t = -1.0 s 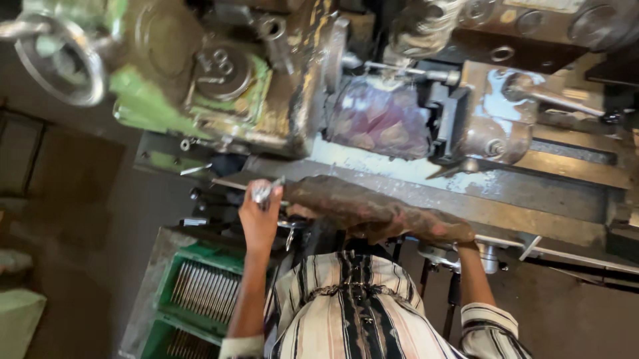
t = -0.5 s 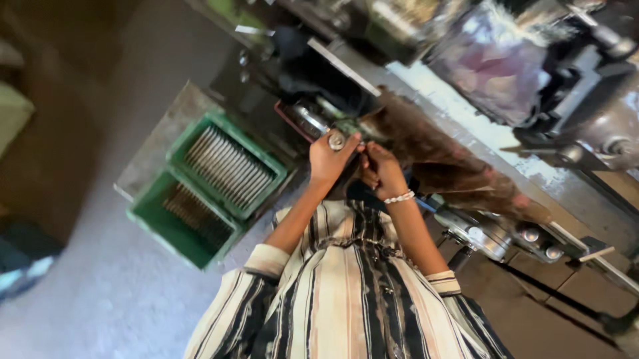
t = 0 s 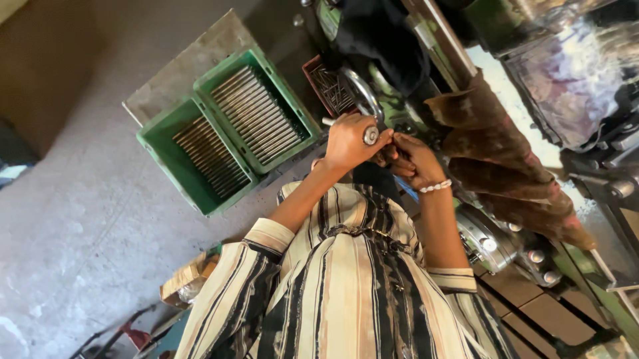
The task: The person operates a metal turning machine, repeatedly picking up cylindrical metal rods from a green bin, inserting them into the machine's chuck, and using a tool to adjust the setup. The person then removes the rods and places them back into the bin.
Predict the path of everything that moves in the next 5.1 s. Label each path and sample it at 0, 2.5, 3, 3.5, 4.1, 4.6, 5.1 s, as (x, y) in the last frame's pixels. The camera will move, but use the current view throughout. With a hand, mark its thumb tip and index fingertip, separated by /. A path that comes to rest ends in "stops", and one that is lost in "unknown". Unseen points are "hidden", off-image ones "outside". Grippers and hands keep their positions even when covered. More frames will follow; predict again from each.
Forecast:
steel rod: hidden hidden hidden hidden (360, 175) (360, 166) (376, 176)
metal driving collar: (370, 135) (380, 225) (385, 237) (388, 223) (374, 161) (374, 154) (408, 199)
small metal key wrench: hidden hidden hidden hidden (392, 171) (394, 167) (394, 155)
right hand: (399, 136)/(390, 145) (391, 223)/(394, 223) (394, 237)/(398, 237) (395, 222)/(398, 221) (390, 172)/(394, 170) (398, 173)/(400, 169) (409, 194)/(410, 206)

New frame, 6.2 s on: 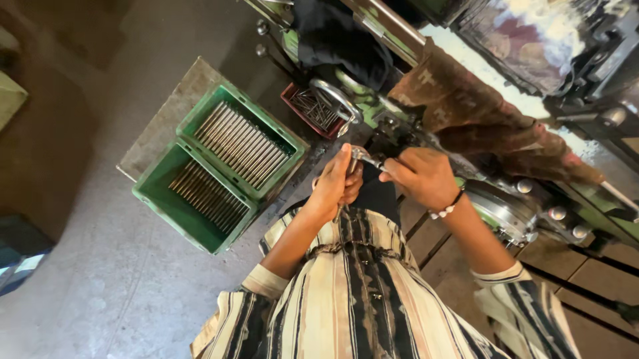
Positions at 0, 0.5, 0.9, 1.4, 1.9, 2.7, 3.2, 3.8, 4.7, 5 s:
steel rod: hidden hidden hidden outside outside outside (518, 22) (518, 13) stops
steel rod: (346, 177) (381, 169) (419, 156) (493, 121) (518, 70) (505, 44) (520, 7) (521, 1) outside outside
metal driving collar: (356, 153) (387, 151) (427, 141) (512, 102) (531, 30) outside outside outside stops
small metal key wrench: (377, 165) (406, 164) (450, 156) (559, 131) hidden hidden hidden hidden hidden hidden
left hand: (343, 146)/(346, 179) (391, 146)/(399, 152) (452, 161)/(427, 158) (540, 120)/(513, 135) (546, 40)/(542, 42) outside outside outside outside outside
right hand: (378, 177)/(388, 165) (404, 172)/(408, 166) (457, 165)/(465, 162) (559, 128)/(561, 149) outside outside outside outside outside outside

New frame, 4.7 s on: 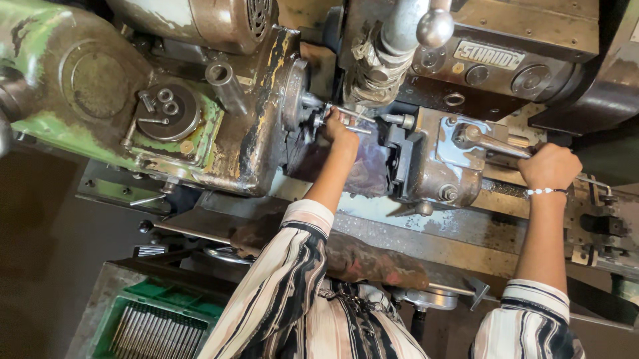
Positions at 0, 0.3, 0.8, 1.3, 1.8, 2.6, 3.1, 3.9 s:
steel rod: (349, 128) (349, 126) (348, 124) (346, 127) (340, 126) (200, 307) outside outside
metal driving collar: (318, 121) (318, 119) (316, 118) (316, 122) (311, 113) (199, 301) outside outside
left hand: (334, 107)/(332, 108) (334, 105)/(336, 104) (333, 102)/(336, 102) (325, 114)/(332, 108) (323, 101)/(331, 105) (230, 282)/(229, 275) (217, 332)/(211, 335) (216, 329)/(234, 332)
right hand: (525, 162)/(541, 162) (525, 164)/(541, 166) (527, 164)/(543, 165) (563, 203)/(568, 213) (421, 281)/(424, 276) (276, 269)/(272, 278) (248, 305)/(247, 312) (221, 334)/(226, 330)

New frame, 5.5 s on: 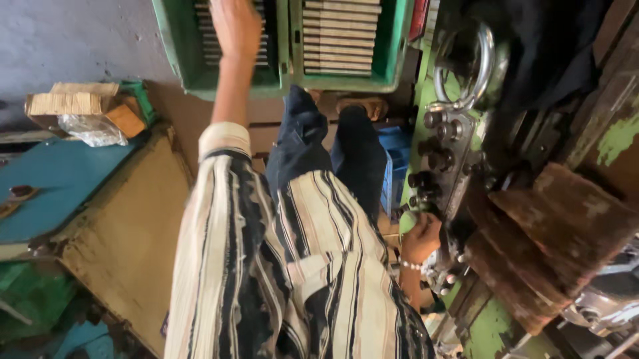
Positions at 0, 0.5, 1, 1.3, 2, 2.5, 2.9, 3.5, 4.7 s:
steel rod: hidden hidden (236, 9) (386, 134) (493, 223) (538, 255) (551, 297) (489, 291) (608, 326)
metal driving collar: hidden hidden (401, 212) (447, 181) (533, 228) (572, 253) (576, 305) (493, 309) (629, 327)
small metal key wrench: hidden hidden (407, 218) (457, 203) (542, 264) (572, 296) (554, 281) hidden outside
right hand: (424, 214)/(425, 213) (398, 227)/(399, 224) (409, 217)/(411, 215) (454, 196)/(455, 193) (524, 261)/(554, 273) (559, 291)/(581, 302) (565, 298)/(535, 285) (482, 252)/(465, 263) outside

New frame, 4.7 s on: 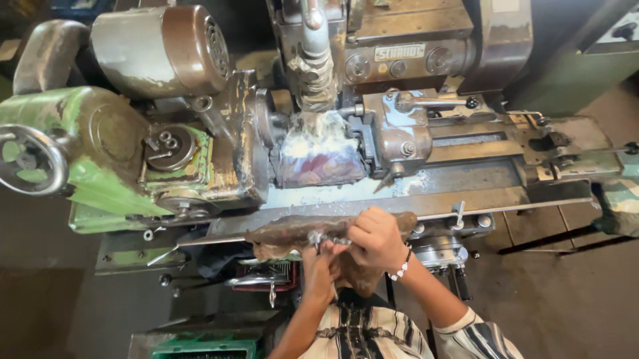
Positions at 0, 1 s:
steel rod: (318, 250) (318, 164)
metal driving collar: (316, 238) (306, 140)
left hand: (331, 240)/(342, 250) (313, 142)/(315, 144)
right hand: (351, 241)/(357, 235) (415, 110)/(415, 115)

